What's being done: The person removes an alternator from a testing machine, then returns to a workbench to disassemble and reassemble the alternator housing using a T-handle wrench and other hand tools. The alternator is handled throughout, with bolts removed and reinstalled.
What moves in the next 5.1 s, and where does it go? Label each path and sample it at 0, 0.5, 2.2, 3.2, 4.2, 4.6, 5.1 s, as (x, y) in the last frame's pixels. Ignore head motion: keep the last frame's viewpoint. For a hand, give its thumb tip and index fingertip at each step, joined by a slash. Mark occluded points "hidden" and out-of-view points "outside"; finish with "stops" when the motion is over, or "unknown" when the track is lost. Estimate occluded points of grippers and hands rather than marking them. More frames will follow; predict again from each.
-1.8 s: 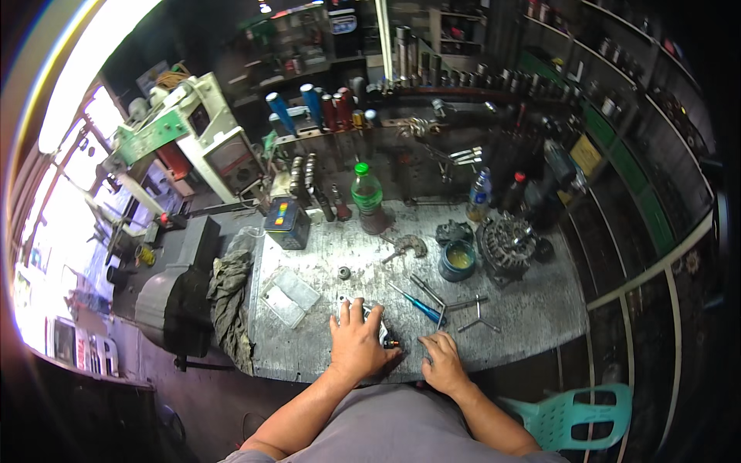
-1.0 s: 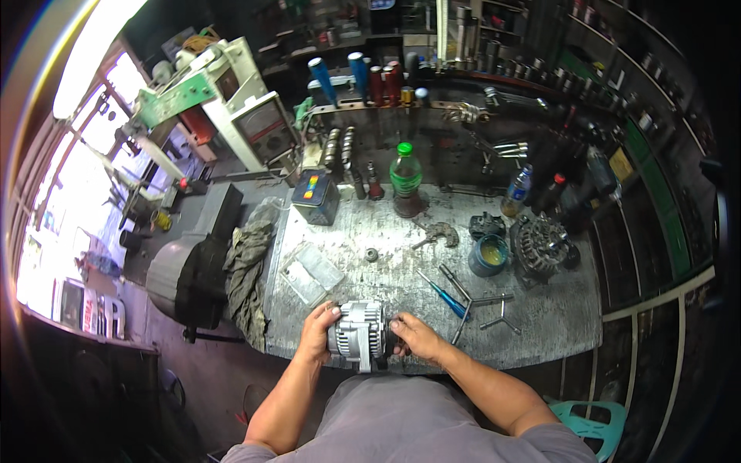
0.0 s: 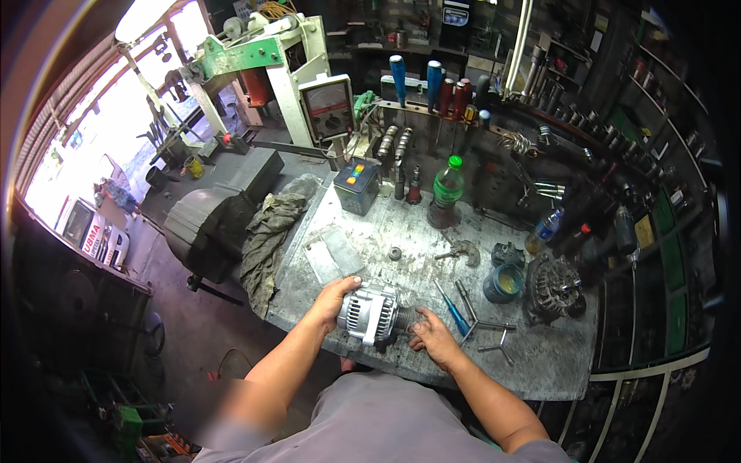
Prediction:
silver alternator: (370, 315) (365, 322) (126, 366) (65, 324) (50, 349) (51, 362) (60, 381)
left hand: (358, 279)/(362, 285) (359, 286)/(363, 287) outside (186, 426)/(197, 434) (137, 420)/(143, 423) (124, 444)/(123, 441) (75, 396)/(73, 402)
right hand: (415, 321)/(415, 311) (410, 312)/(404, 330) (184, 366)/(181, 370) (96, 319)/(99, 326) (71, 350)/(72, 359) (67, 348)/(68, 356) (76, 379)/(77, 379)

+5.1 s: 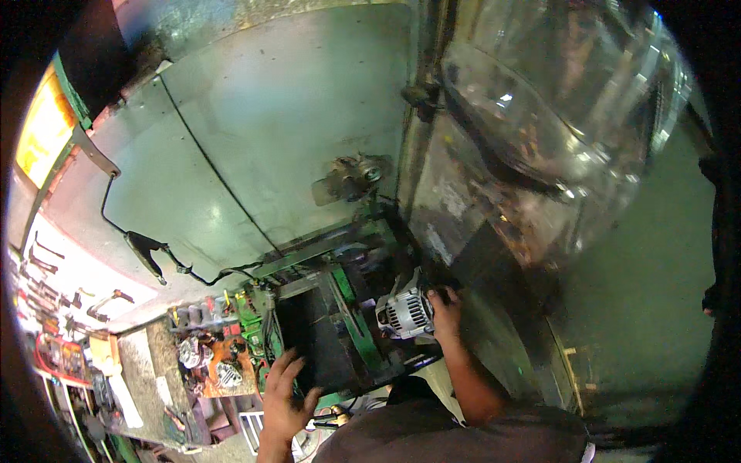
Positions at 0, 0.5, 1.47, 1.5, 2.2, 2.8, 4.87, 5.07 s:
silver alternator: (406, 313) (376, 305) (381, 318) (382, 320) (369, 315) stops
metal T-handle clamp screw: hidden (334, 307) (342, 313) (341, 313) (365, 306) (337, 280) hidden (340, 318)
left hand: (317, 393)/(299, 363) (370, 394)/(361, 370) (315, 318)/(314, 317) (317, 312)/(316, 311) (383, 354)/(368, 330) (346, 324)/(333, 276) unknown
right hand: (432, 293)/(435, 290) (389, 292)/(394, 289) (411, 292)/(398, 291) (415, 291)/(402, 290) (432, 329)/(431, 325) (435, 350)/(437, 347) (397, 367)/(399, 366) (388, 381)/(390, 379)

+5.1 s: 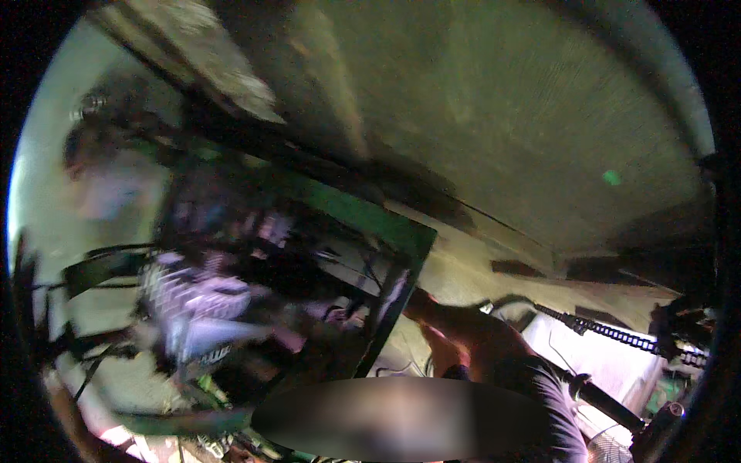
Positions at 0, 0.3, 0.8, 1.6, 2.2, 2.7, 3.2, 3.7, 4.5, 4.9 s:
metal T-handle clamp screw: (98, 365) hidden hidden (50, 340) (50, 340) (50, 340) (84, 307) (55, 312) (77, 333) (78, 334)
black power cord with plug: hidden (397, 322) hidden (157, 160) hidden hidden hidden hidden hidden hidden
left hand: (46, 340)/(24, 235) (76, 328)/(24, 277) outside outside outside outside/(169, 449) (132, 327)/(106, 269) (123, 299)/(93, 281) (152, 357)/(129, 329) (134, 350)/(117, 337)

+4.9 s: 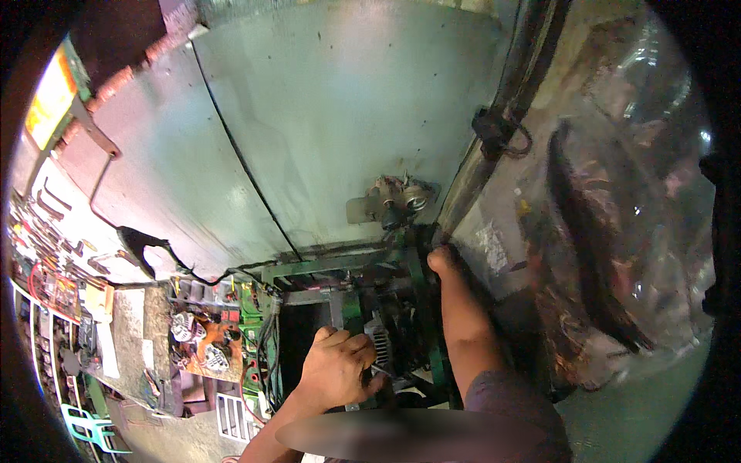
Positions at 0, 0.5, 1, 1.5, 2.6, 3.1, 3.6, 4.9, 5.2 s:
metal T-handle clamp screw: (358, 349) (364, 356) (371, 363) (375, 359) (375, 363) (377, 364) hidden (353, 400) (353, 400)
black power cord with plug: hidden hidden (436, 291) (462, 386) (455, 164) (453, 172) (455, 170) hidden hidden
left hand: (381, 375)/(367, 358) (378, 391)/(366, 373) (381, 370)/(374, 348) (386, 364)/(375, 340) (379, 367)/(371, 345) (376, 366)/(369, 348) (380, 399)/(374, 391) (332, 445)/(340, 427) outside/(324, 460)
right hand: (431, 259)/(434, 259) (429, 275)/(436, 269) (426, 302)/(443, 281) (514, 326)/(472, 309) (467, 141)/(451, 151) (466, 165)/(456, 178) (356, 257)/(365, 255) (409, 258)/(419, 244) (474, 342)/(480, 334)

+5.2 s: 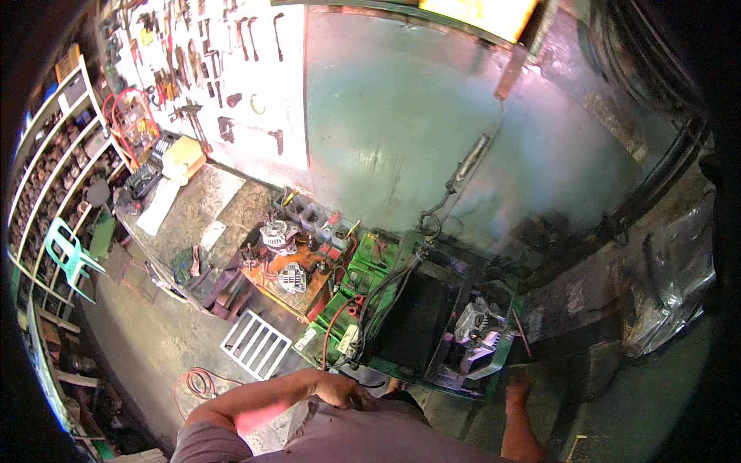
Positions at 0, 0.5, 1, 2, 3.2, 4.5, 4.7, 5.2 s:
dark test lead clamp: hidden hidden hidden (347, 262) (324, 249) (333, 277) (332, 279) (338, 278)
left hand: (358, 415)/(376, 411) (360, 400)/(363, 394) (353, 418)/(347, 408) (352, 273)/(347, 270) (316, 257)/(328, 246) (327, 295)/(323, 286) (325, 290)/(321, 283) (334, 295)/(329, 283)
right hand: (513, 372)/(518, 369) (397, 401)/(396, 386) (390, 405)/(391, 398) (422, 455)/(423, 449) (396, 439)/(399, 442) (399, 459)/outside (393, 460)/outside (392, 459)/outside

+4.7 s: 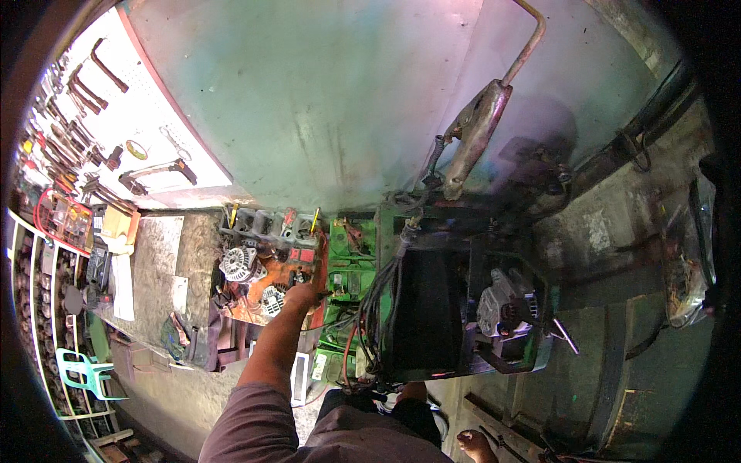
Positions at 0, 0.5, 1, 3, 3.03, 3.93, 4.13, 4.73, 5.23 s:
metal jumper clamp with black cable: (476, 134) (476, 134) (476, 134) (321, 339) (319, 338) (380, 350) (386, 350) (389, 351) (393, 358)
left hand: (315, 300)/(308, 293) (327, 302)/(316, 290) (444, 215)/(405, 136) (324, 305)/(319, 307) (327, 308)/(321, 308) (366, 331)/(361, 320) (369, 330)/(364, 321) (378, 332)/(367, 323) (383, 334)/(372, 325)
right hand: (453, 437)/(456, 437) (453, 433)/(454, 436) (451, 418)/(456, 418) (468, 397)/(469, 392) (469, 399)/(470, 392) (462, 402)/(461, 395) (457, 401)/(453, 394) (468, 399)/(464, 390) (462, 397)/(464, 391)

